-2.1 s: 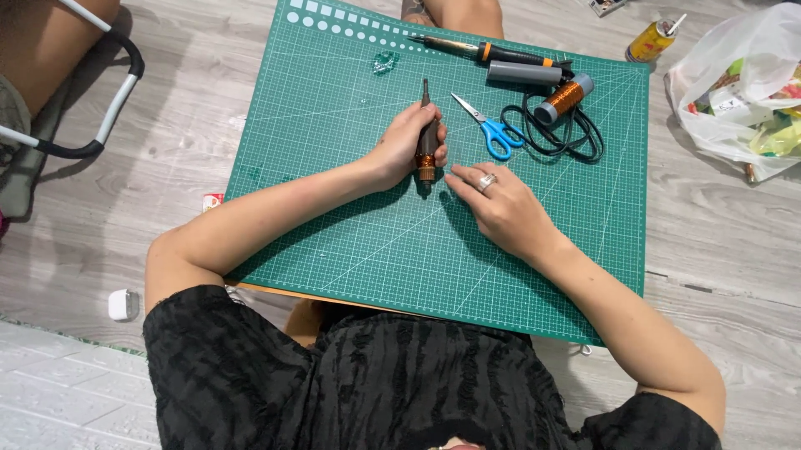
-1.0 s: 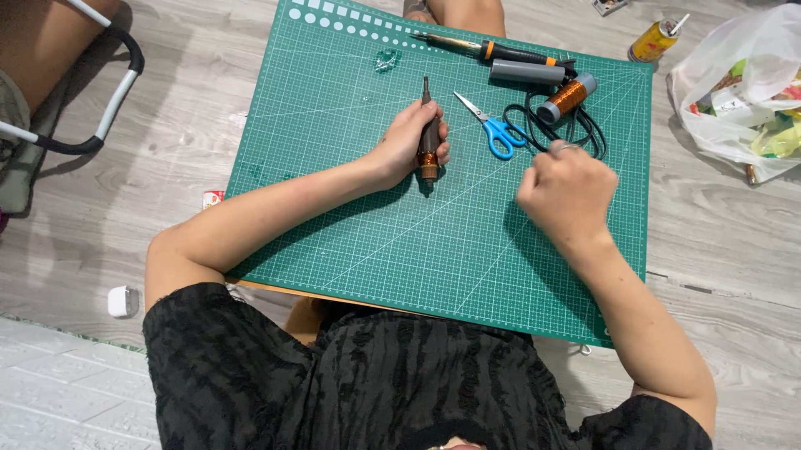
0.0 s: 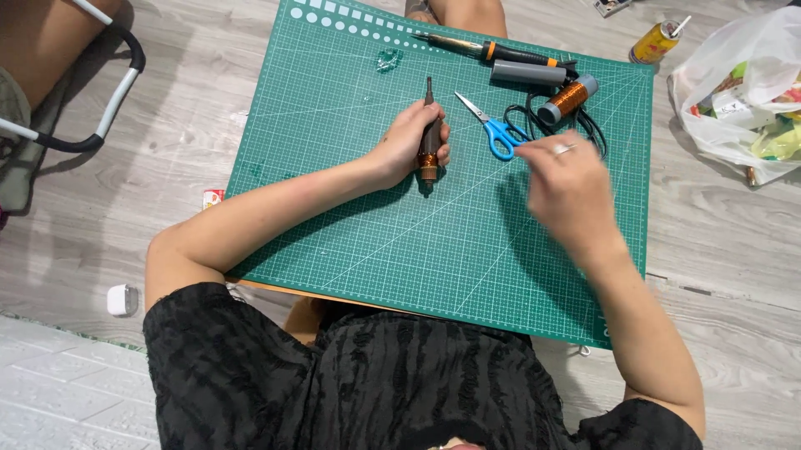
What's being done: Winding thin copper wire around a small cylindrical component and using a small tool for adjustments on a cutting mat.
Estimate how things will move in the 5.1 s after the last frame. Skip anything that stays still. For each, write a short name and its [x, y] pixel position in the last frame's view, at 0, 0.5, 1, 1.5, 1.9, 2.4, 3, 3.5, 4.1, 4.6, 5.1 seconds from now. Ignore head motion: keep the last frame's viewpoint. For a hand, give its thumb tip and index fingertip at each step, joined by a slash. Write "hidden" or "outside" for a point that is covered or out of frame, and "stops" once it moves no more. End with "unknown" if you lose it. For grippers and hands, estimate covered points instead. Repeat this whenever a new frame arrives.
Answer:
dark brown screwdriver wrapped with copper wire: [431, 138] [431, 139] [431, 138] [427, 136] [427, 137] [426, 138] [426, 137] [413, 142] [411, 127] [414, 127] [416, 132]
left hand: [433, 104]/[441, 114] [434, 108]/[442, 117] [434, 106]/[442, 116] [430, 104]/[438, 113] [430, 103]/[438, 113] [430, 105]/[440, 114] [436, 106]/[441, 117] [426, 115]/[429, 127] [415, 95]/[422, 105] stops
right hand: [535, 155]/[518, 150] [466, 196]/[463, 184] [464, 183]/[458, 178] [455, 219]/[431, 229] [516, 177]/[488, 175] [558, 197]/[538, 199] [591, 196]/[644, 148] [632, 210]/[643, 152] [438, 169]/[429, 154] [426, 188]/[420, 193] [488, 169]/[474, 170]

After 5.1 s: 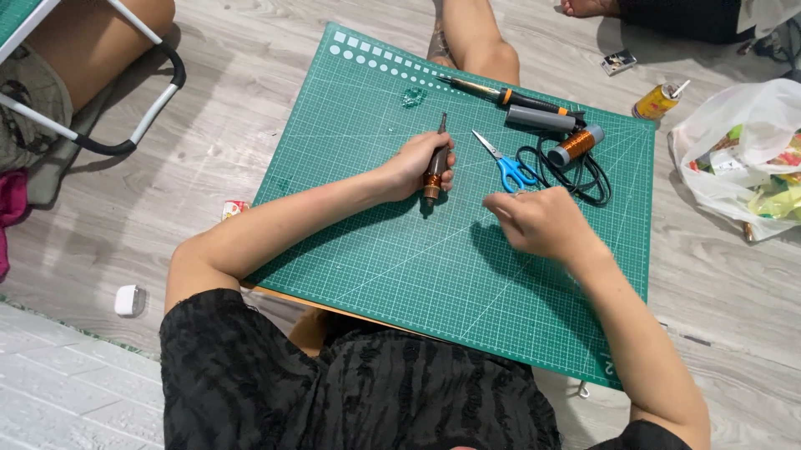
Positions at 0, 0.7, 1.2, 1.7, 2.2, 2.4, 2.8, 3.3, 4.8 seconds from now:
left hand: [444, 133]/[449, 143] [454, 146]/[457, 157] [457, 142]/[459, 154] [455, 140]/[458, 154] [454, 139]/[459, 153] [454, 139]/[459, 153] [458, 139]/[462, 155] [454, 136]/[459, 148] [453, 140]/[455, 150]
right hand: [504, 202]/[491, 202] [696, 231]/[700, 205] [547, 211]/[539, 177] [472, 200]/[463, 193] [482, 202]/[464, 188] [482, 205]/[462, 190] [485, 206]/[470, 199] [484, 200]/[471, 202] [586, 288]/[570, 278]

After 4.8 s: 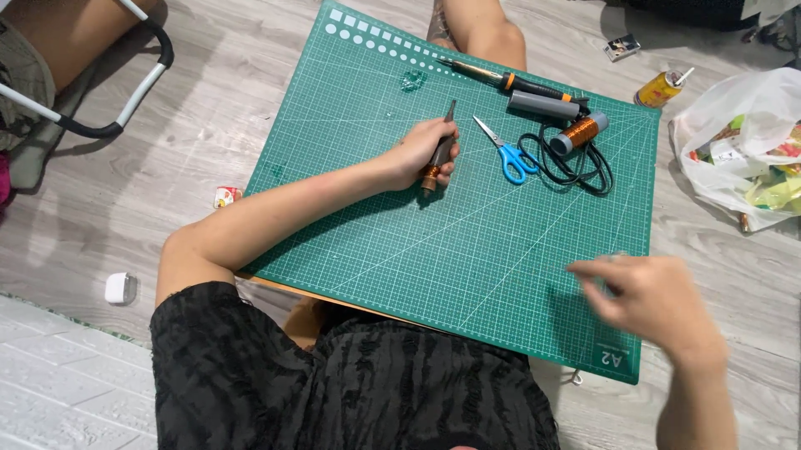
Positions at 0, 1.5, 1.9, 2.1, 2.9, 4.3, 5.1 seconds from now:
dark brown screwdriver wrapped with copper wire: [441, 151] [452, 165] [456, 165] [462, 164] [463, 203] [463, 170] [464, 206]
left hand: [454, 127]/[455, 138] [466, 149]/[464, 165] [469, 153]/[468, 166] [471, 159]/[471, 169] [468, 216]/[483, 209] [478, 178]/[476, 164] [479, 223]/[484, 202]
right hand: [587, 281]/[571, 270] [488, 176]/[486, 161] [484, 183]/[473, 179] [498, 187]/[482, 183] [503, 192]/[487, 188] [498, 188]/[493, 192] [498, 189]/[494, 190]

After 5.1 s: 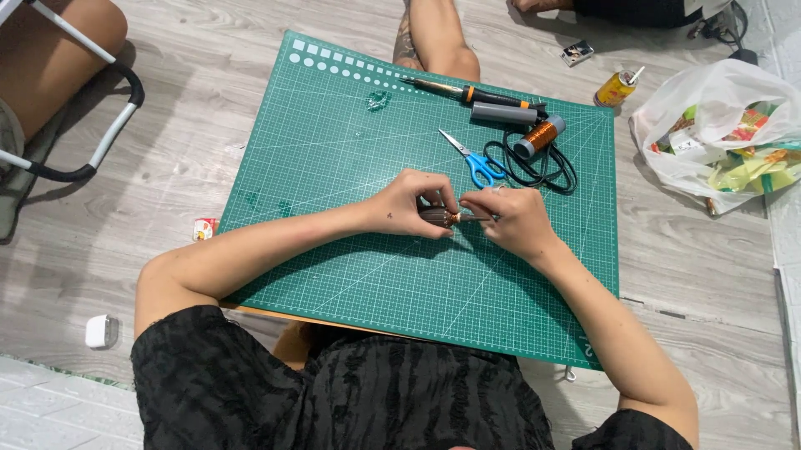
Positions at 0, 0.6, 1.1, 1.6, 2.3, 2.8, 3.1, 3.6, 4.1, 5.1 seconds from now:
dark brown screwdriver wrapped with copper wire: [438, 216] [440, 224] [437, 221] [432, 186] [431, 184] [436, 198] [441, 217] [441, 203] [443, 193] [448, 206]
left hand: [454, 231]/[456, 211] [451, 239]/[462, 199] [456, 233]/[456, 215] [452, 191]/[446, 174] [452, 190]/[444, 170] [454, 207]/[447, 185] [458, 228]/[456, 210] [461, 212]/[465, 193] [460, 200]/[462, 186] [463, 217]/[466, 195]
right hand: [469, 197]/[466, 198] [468, 198]/[475, 202] [458, 216]/[472, 220] [485, 194]/[466, 196] [488, 192]/[461, 194] [481, 193]/[468, 197] [474, 192]/[472, 193] [476, 198]/[479, 203] stops

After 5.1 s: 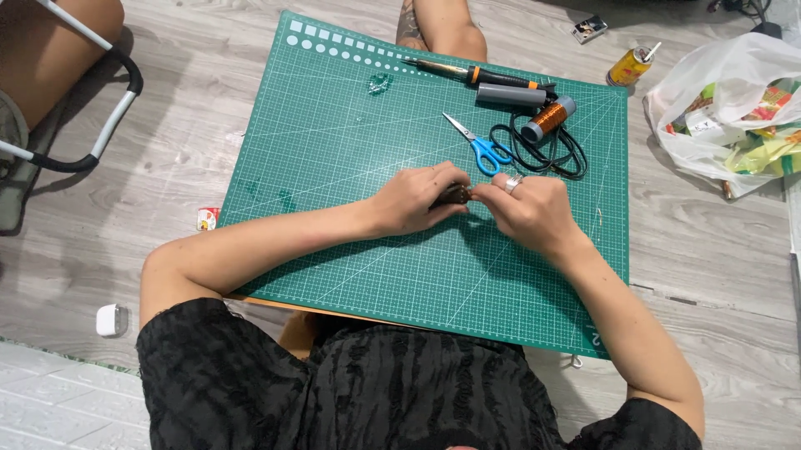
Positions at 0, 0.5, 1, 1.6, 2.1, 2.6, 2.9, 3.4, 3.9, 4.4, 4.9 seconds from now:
dark brown screwdriver wrapped with copper wire: [451, 195] [445, 176] [455, 204] [454, 206] [453, 209] [450, 192] [447, 183] [458, 207] [459, 216] [449, 187] [453, 193]
left hand: [467, 206]/[469, 184] [464, 183]/[466, 165] [468, 212]/[473, 199] [468, 215]/[470, 201] [466, 223]/[471, 202] [463, 200]/[465, 177] [462, 189]/[464, 173] [467, 219]/[467, 205] [467, 228]/[469, 210] [465, 196]/[468, 170] [465, 203]/[469, 182]

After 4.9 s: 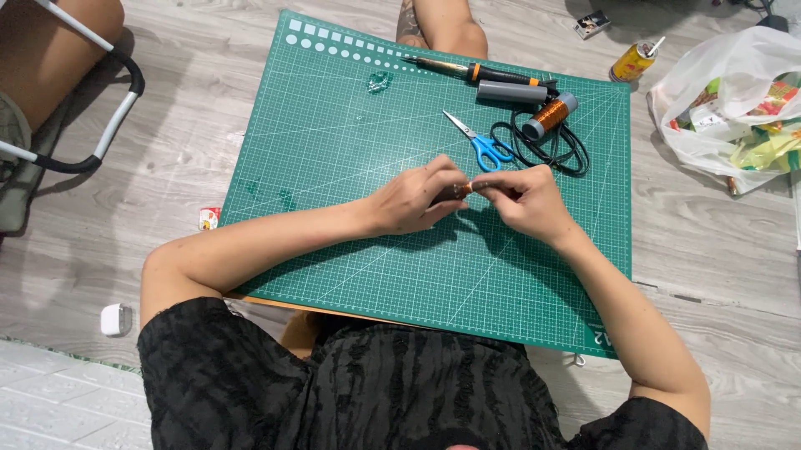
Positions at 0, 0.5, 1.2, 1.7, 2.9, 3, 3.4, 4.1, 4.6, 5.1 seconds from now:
dark brown screwdriver wrapped with copper wire: [452, 191] [451, 197] [457, 205] [452, 192] [456, 191] [459, 195] [464, 204] stops
left hand: [464, 201]/[468, 179] [463, 208]/[470, 189] [472, 217]/[465, 198] [466, 201]/[462, 179] [467, 198]/[477, 175] [469, 200]/[481, 180] [471, 210]/[479, 192] [473, 215]/[478, 196] [472, 216]/[479, 198] [470, 213]/[478, 186]
right hand: [483, 187]/[470, 182] [494, 182]/[472, 180] [488, 180]/[486, 185] [473, 191]/[480, 193] [481, 191]/[478, 191] [485, 190]/[479, 189] [483, 182]/[490, 184] [490, 181]/[487, 185] [491, 181]/[475, 181] [490, 179]/[498, 183]

